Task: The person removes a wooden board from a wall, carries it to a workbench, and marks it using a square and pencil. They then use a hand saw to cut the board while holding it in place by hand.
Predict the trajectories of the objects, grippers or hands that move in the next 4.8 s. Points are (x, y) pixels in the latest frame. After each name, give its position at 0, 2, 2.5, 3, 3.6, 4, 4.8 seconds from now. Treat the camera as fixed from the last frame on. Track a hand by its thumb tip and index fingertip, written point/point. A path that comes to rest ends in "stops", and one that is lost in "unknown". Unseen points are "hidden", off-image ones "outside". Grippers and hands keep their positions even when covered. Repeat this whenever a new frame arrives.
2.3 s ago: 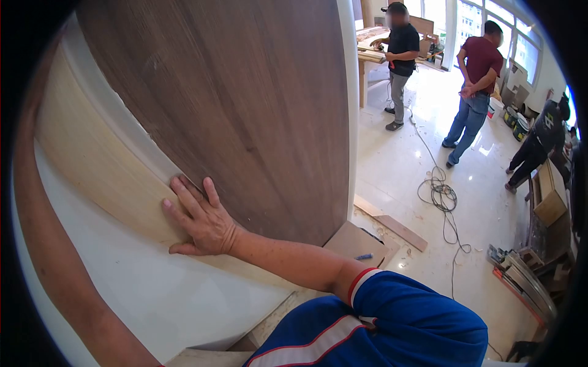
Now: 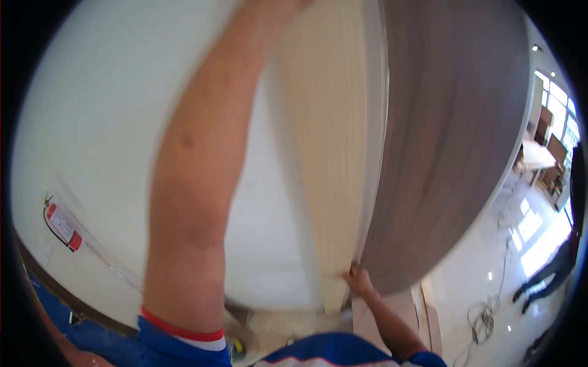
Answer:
long light wooden board: hidden hidden hidden (237, 59) (239, 62) (342, 73) (479, 272)

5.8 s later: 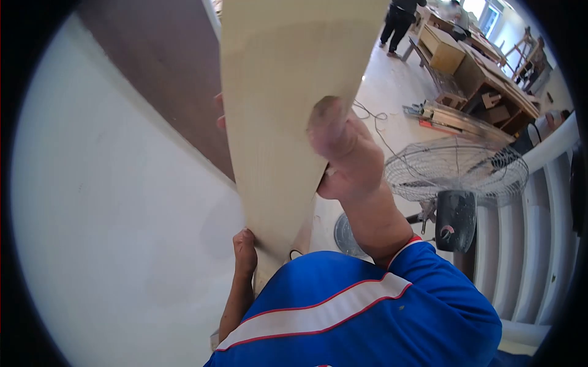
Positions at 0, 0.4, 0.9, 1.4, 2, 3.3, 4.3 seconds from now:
long light wooden board: (285, 124) (383, 168) (480, 281) (475, 336) (530, 295) (531, 164) (465, 87)
left hand: (246, 228)/(255, 242) (303, 237)/(306, 245) (371, 260)/(374, 255) (345, 289)/(339, 290) (407, 295)/(396, 293) (461, 246)/(453, 243) (473, 191)/(467, 200)
right hand: (316, 104)/(250, 92) (489, 211)/(441, 148) unknown

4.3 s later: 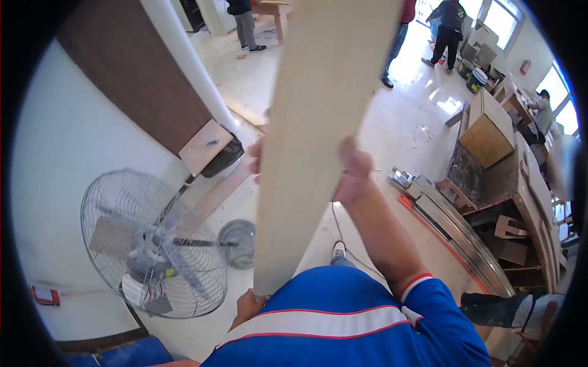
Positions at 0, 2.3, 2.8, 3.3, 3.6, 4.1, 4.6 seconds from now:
long light wooden board: (308, 147) outside outside outside outside outside outside
left hand: (268, 296)/(258, 296) (262, 63)/(257, 64) (260, 34)/(257, 39) (255, 14)/(252, 20) (244, 12)/(242, 16) (223, 12)/(220, 15) (214, 13)/(208, 15)
right hand: (352, 135)/(265, 122) outside outside outside outside outside outside

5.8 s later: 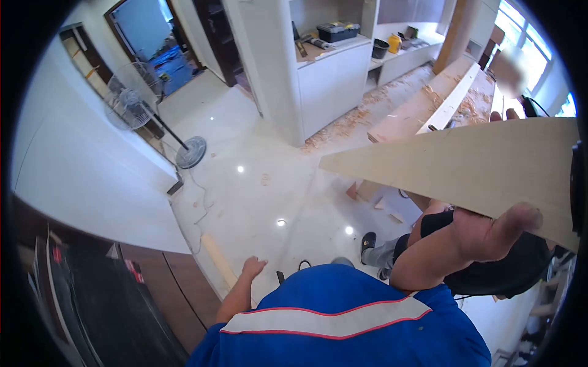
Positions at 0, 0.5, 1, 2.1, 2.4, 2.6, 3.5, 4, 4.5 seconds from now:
long light wooden board: (469, 165) (425, 58) (412, 22) (422, 21) (431, 25) (435, 27) (419, 82) (416, 90) (420, 94)
left hand: (268, 262)/(257, 261) (283, 198)/(274, 200) (305, 143)/(298, 143) (424, 28)/(427, 17) (433, 29)/(438, 21) (435, 33)/(442, 26) (424, 71)/(435, 75) (419, 74)/(432, 80) (424, 76)/(437, 84)
right hand: (539, 217)/(536, 133) (441, 48)/(457, 38) (410, 9)/(435, 6) (427, 10)/(434, 9) (429, 16)/(441, 17) (430, 16)/(443, 19) (414, 84)/(416, 91) (410, 95)/(411, 100) (415, 98)/(409, 97)

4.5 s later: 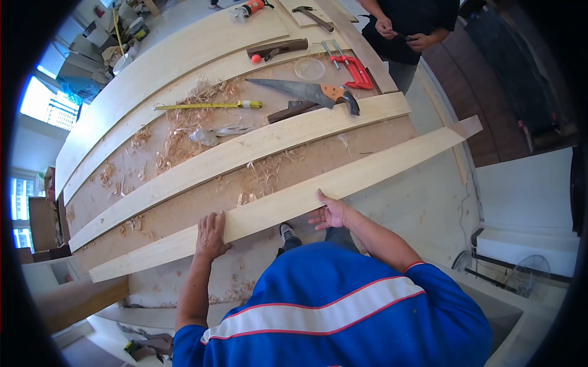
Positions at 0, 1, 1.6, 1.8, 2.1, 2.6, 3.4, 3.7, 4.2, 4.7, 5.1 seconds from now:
long light wooden board: (276, 209) (316, 191) (320, 188) (310, 188) (319, 179) (305, 189) stops
metal try square with yellow markings: (424, 333) (424, 333) (424, 333) (424, 333) (424, 333) (424, 333) (424, 333) (422, 332) (400, 286) (426, 131) (434, 116)
left hand: (232, 246)/(222, 212) (310, 209)/(309, 180) (301, 213)/(304, 183) (275, 216)/(278, 188) (267, 215)/(254, 192) (363, 217)/(348, 211) (415, 322)/(418, 337) (422, 325)/(425, 325) (409, 282)/(403, 282) (433, 139)/(433, 118) unknown
right hand: (319, 190)/(308, 208) (360, 144)/(360, 145) (349, 145)/(348, 146) (343, 150)/(341, 148) (377, 155)/(376, 151) (391, 160)/(376, 139) (379, 162)/(364, 150) (384, 170)/(372, 165) (404, 174)/(388, 175) (430, 120)/(425, 131) (447, 122)/(441, 127)

